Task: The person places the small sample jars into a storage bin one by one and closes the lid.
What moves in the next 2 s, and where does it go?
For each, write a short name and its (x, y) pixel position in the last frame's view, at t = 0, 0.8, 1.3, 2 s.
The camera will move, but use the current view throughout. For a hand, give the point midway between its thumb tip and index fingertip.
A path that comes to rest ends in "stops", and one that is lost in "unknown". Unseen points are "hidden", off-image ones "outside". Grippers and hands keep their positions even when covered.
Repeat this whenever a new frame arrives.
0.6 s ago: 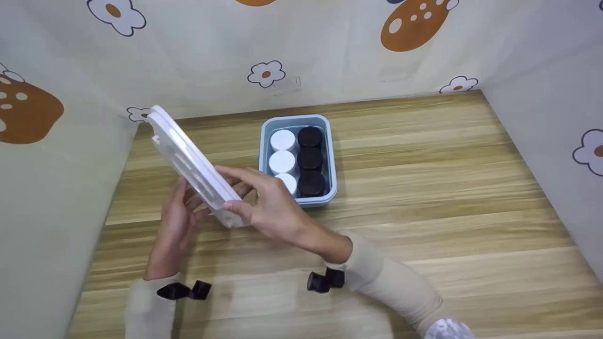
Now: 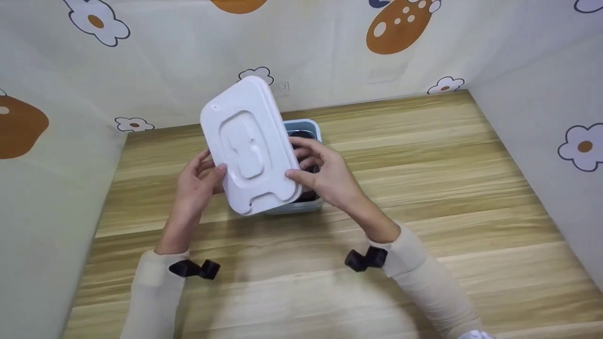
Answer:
white plastic bin lid: (250, 146) (285, 158) (286, 161) (287, 164)
left hand: (214, 159) (249, 155) (251, 156) (252, 160)
right hand: (283, 160) (314, 168) stops

